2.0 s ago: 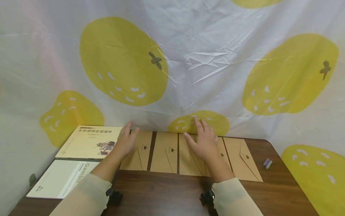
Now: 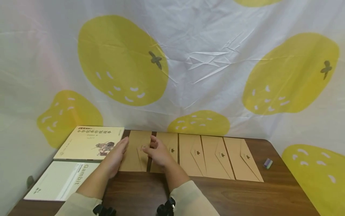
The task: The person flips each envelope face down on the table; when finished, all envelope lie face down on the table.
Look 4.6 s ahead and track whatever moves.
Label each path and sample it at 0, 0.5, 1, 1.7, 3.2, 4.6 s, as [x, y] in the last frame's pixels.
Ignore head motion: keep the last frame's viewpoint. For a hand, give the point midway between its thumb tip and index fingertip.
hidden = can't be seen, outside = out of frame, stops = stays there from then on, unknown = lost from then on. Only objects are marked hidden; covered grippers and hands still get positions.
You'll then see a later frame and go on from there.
left hand: [132, 136] [141, 141] [147, 138] [142, 135] [137, 141] [160, 141]
right hand: [151, 140] [150, 139] [147, 138] [142, 143] [152, 140] [181, 140]

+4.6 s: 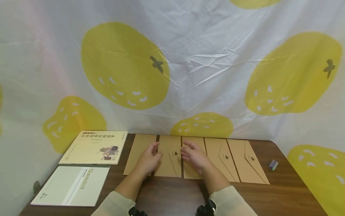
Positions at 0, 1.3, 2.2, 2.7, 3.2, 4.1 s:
left hand: [163, 144] [170, 147] [177, 145] [170, 142] [162, 145] [168, 145]
right hand: [184, 143] [181, 144] [177, 141] [178, 145] [181, 145] [188, 140]

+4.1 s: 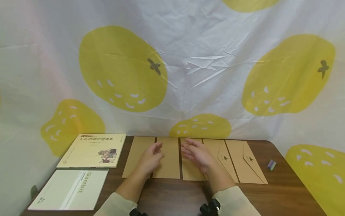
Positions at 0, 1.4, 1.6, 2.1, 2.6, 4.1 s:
left hand: [166, 146] [189, 152] [189, 152] [192, 153] [198, 152] [188, 149]
right hand: [186, 141] [206, 145] [207, 146] [201, 146] stops

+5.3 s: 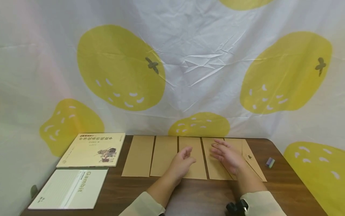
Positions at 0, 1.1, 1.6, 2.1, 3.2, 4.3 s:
left hand: [195, 150] [213, 154] [218, 156] [225, 154] [219, 148] [211, 154]
right hand: [213, 140] [231, 145] [230, 146] [226, 142] [218, 145] [230, 144]

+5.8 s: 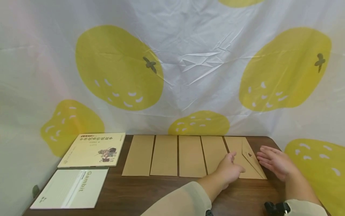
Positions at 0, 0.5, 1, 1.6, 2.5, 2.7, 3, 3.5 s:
brown paper envelope: [244, 157] [244, 157] [244, 157] [245, 156] [241, 152] [239, 152] stops
left hand: [239, 158] [242, 160] [244, 162] [243, 161] [246, 151] [243, 149] [237, 148] [233, 151]
right hand: [258, 146] [255, 146] [257, 145] [257, 150] [242, 142] [240, 143] [238, 147] [247, 145]

